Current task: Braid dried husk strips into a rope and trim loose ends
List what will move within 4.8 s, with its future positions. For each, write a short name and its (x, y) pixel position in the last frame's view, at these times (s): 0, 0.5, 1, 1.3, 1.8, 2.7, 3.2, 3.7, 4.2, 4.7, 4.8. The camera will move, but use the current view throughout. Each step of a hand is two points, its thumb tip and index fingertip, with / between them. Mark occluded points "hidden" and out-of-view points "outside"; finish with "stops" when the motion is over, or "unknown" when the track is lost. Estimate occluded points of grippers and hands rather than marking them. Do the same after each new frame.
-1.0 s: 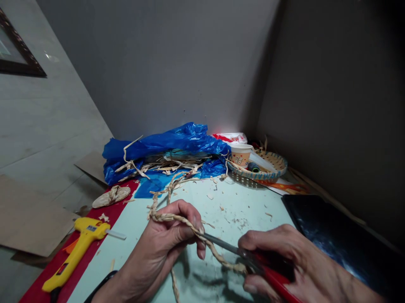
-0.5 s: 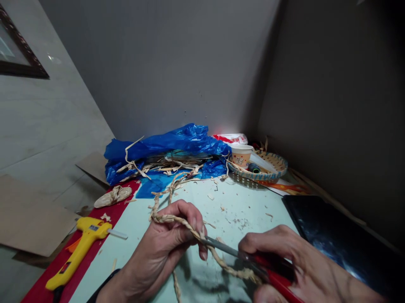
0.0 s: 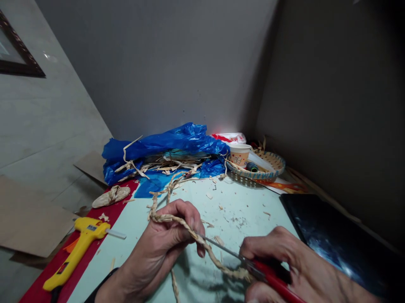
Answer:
red-handled scissors: (254, 267) (249, 243) (250, 235) (247, 236) (242, 250) (246, 248) (249, 249) (248, 252) (255, 232) stops
braided husk rope: (189, 228) (191, 231) (196, 219) (194, 212) (196, 217) (196, 227) (200, 228) (201, 225) (205, 225) (212, 224) (212, 225)
left hand: (199, 227)/(192, 227) (218, 239)/(216, 239) (203, 220)/(201, 218) (193, 203)/(192, 194) (199, 207)/(192, 189) (205, 225)/(199, 204) (208, 230)/(204, 206) (206, 231)/(203, 208) (213, 227)/(208, 207) (216, 227)/(215, 205) (216, 226)/(215, 206)
right hand: (243, 298)/(267, 294) (226, 282)/(230, 245) (225, 261)/(237, 237) (227, 258)/(233, 237) (221, 278)/(232, 252) (256, 253)/(241, 246) (251, 248)/(243, 249) (255, 253)/(247, 259) (228, 256)/(234, 234) (235, 256)/(235, 238) (238, 258)/(234, 240)

